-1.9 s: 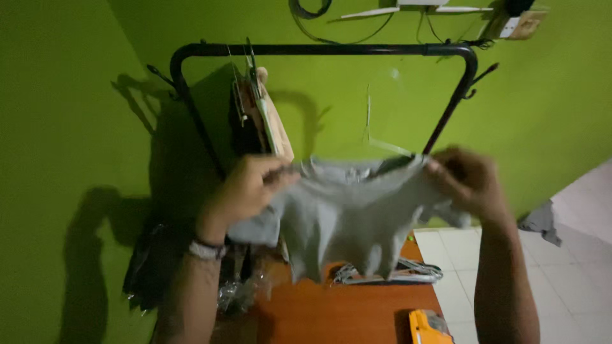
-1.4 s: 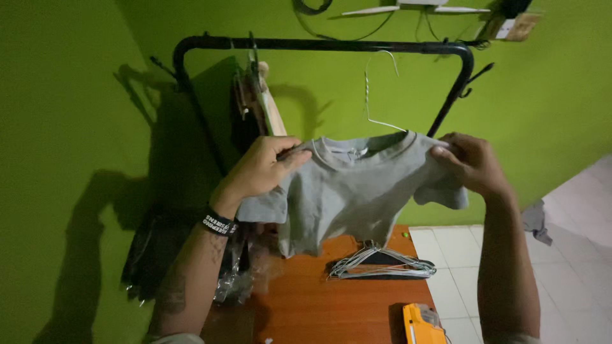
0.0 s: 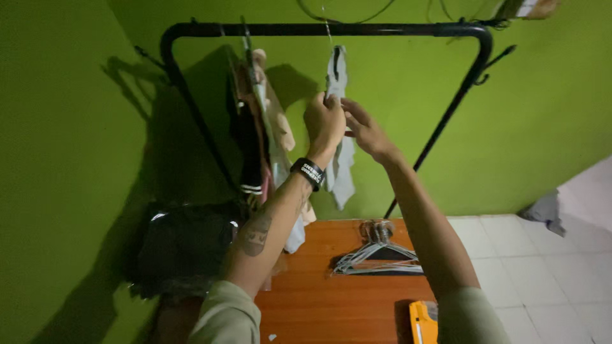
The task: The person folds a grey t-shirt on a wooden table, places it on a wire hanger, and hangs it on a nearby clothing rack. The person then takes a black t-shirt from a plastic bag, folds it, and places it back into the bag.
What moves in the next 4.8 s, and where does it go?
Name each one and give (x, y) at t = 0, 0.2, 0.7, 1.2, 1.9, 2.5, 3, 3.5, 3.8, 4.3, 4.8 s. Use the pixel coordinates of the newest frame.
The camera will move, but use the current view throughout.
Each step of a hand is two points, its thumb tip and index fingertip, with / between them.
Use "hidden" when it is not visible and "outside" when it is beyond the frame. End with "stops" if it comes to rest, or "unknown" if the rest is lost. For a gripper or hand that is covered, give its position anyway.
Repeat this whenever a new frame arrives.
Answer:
grey t-shirt on a wire hanger: (338, 129) (308, 124) (286, 125) (276, 124) (283, 141) (269, 133) stops
folded black t-shirt: (186, 244) (186, 244) (186, 244) (186, 244) (186, 244) (186, 244) (186, 244) (186, 244) (163, 261) (172, 258) (171, 261)
clear plastic bag: (189, 244) (189, 244) (189, 244) (189, 244) (189, 244) (189, 244) (189, 244) (189, 244) (165, 262) (176, 258) (174, 262)
left hand: (332, 95)/(333, 103) (308, 94)/(310, 101) (282, 105)/(282, 103) (289, 123)/(267, 100) (290, 151)/(282, 131) (270, 121)/(275, 106) (215, 146)/(219, 138) (157, 247)/(140, 245) (155, 275)/(113, 288) (136, 281)/(92, 305) (125, 276)/(104, 271)
right hand: (344, 113)/(338, 100) (317, 122)/(314, 106) (295, 142)/(290, 129) (287, 161)/(283, 151) (303, 138)/(300, 122) (317, 114)/(308, 105) (285, 153)/(277, 151) (201, 240)/(205, 226) (205, 241)/(211, 231) (216, 236)/(219, 232) (221, 240)/(219, 242)

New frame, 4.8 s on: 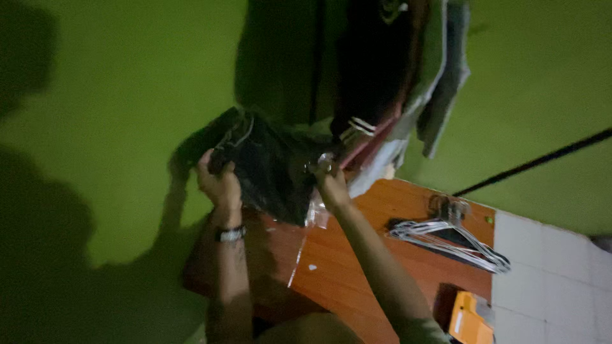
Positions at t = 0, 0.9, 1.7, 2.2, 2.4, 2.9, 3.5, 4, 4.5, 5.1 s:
folded black t-shirt: (273, 170) (369, 271) (359, 281) (357, 278) (358, 278) (357, 281) (361, 284) (367, 291) (359, 292) (353, 292)
clear plastic bag: (275, 172) (369, 271) (358, 283) (357, 281) (358, 281) (357, 285) (361, 287) (367, 292) (362, 295) (356, 294)
left hand: (230, 164)/(214, 151) (336, 248)/(340, 230) (333, 252)/(345, 232) (333, 249)/(341, 231) (332, 246)/(337, 229) (331, 253)/(329, 237) (361, 243)/(355, 221) (361, 257)/(363, 235) (323, 271)/(336, 276) (357, 260)/(357, 241)
right hand: (318, 167)/(315, 167) (386, 293)/(392, 282) (384, 336)/(385, 322) (386, 264)/(395, 257) (385, 264)/(394, 258) (387, 271)/(398, 260) (380, 282)/(382, 264) (391, 289)/(394, 267) (363, 325)/(360, 303) (392, 310)/(400, 303)

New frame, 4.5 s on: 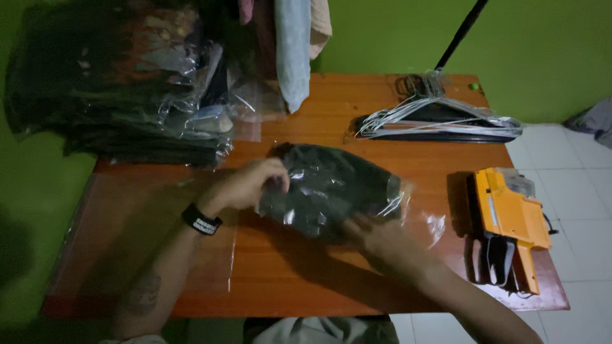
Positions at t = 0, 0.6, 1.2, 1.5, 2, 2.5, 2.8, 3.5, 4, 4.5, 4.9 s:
folded black t-shirt: (330, 191) (327, 209) (324, 206) (325, 217) (323, 214) (322, 214) (323, 215) (326, 215) (364, 198) (383, 200) (390, 198)
clear plastic bag: (337, 193) (331, 209) (333, 208) (334, 217) (337, 215) (335, 217) (334, 217) (333, 217) (326, 196) (280, 186) (245, 181)
left hand: (264, 191)/(287, 187) (314, 164)/(305, 142) (309, 172)/(307, 157) (323, 161)/(296, 169) (342, 162)/(336, 153) (312, 160)/(304, 146) (276, 182)/(263, 158) (287, 170)/(277, 149) (268, 138)/(268, 121) (225, 111)/(229, 90) (171, 83)/(175, 67)
right hand: (357, 243)/(340, 214) (390, 207)/(396, 192) (413, 186)/(422, 172) (389, 171)/(393, 161) (419, 178)/(415, 164) (409, 190)/(409, 186) (401, 189)/(388, 188) (386, 212)/(377, 188) (412, 200)/(402, 180) (428, 199)/(420, 181) (435, 197)/(430, 177)

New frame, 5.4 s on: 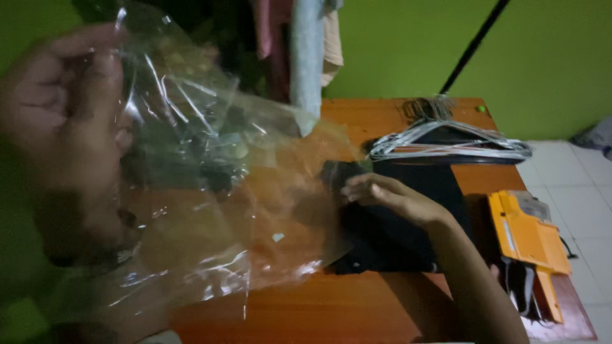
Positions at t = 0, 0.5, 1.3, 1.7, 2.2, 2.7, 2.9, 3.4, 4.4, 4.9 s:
clear plastic bag: (225, 182) (271, 155) (370, 197) (371, 197) (374, 186) (374, 187) (375, 186) (384, 211) (398, 212) (398, 209)
left hand: (112, 57)/(117, 42) (167, 97)/(132, 64) (298, 201)/(285, 183) (293, 201)/(288, 198) (295, 200)/(296, 203) (297, 219)/(299, 213) (297, 227)/(298, 213) (318, 230)/(322, 223) (328, 136)/(329, 137) (323, 118)/(323, 120)
right hand: (372, 190)/(350, 183) (407, 168)/(409, 163) (429, 195)/(430, 177) (402, 259)/(411, 222) (421, 254)/(423, 231) (428, 259)/(433, 229) (432, 264)/(435, 232) (412, 290)/(404, 248) (360, 326)/(341, 291) (359, 325)/(339, 289)

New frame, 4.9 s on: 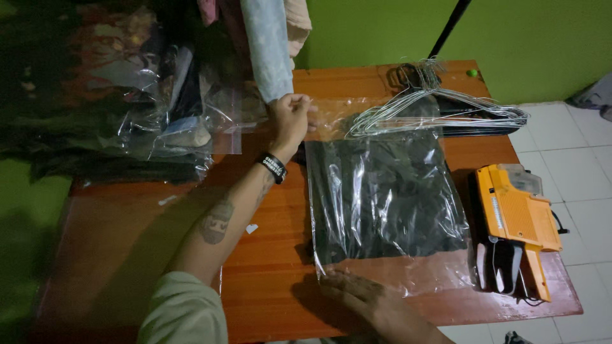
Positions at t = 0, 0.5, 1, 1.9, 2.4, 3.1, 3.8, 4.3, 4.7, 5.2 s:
clear plastic bag: (387, 196) (385, 202) (383, 209) (386, 203) (390, 209) (383, 212) (380, 210) (378, 212) (380, 214) (373, 209)
left hand: (306, 97)/(307, 100) (328, 107)/(283, 73) (410, 175)/(419, 151) (436, 173)/(448, 144) (325, 164)/(305, 132) (322, 120)/(325, 120) (309, 108)/(299, 101) (309, 110)/(302, 98) (308, 111)/(308, 109) (290, 111)/(291, 108)
right hand: (345, 321)/(324, 284) (405, 211)/(403, 176) (388, 211)/(399, 182) (398, 227)/(414, 196) (435, 174)/(451, 154) (450, 179)/(453, 168) (444, 182)/(446, 174) (442, 185)/(441, 177) (441, 185)/(441, 178) (440, 171)/(440, 177)

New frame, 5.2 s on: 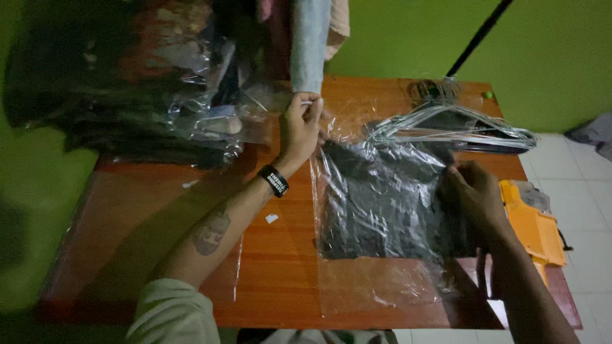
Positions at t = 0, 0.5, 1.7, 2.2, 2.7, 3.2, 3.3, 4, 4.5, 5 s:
clear plastic bag: (387, 201) (358, 188) (169, 257) (164, 253) (172, 242) (176, 243) (178, 242) (176, 239) (178, 240) (183, 240)
left hand: (319, 100)/(319, 98) (269, 112)/(260, 110) (40, 298)/(37, 296) (14, 309)/(15, 304) (121, 242)/(90, 227) (157, 190)/(129, 171) stops
right hand: (451, 170)/(451, 176) (414, 139)/(416, 142) (174, 170)/(171, 162) (167, 211)/(156, 186) (182, 242)/(178, 202) (178, 222)/(180, 184) (178, 223)/(179, 184) (195, 232)/(201, 185) (195, 232)/(202, 185) (214, 215)/(219, 178)

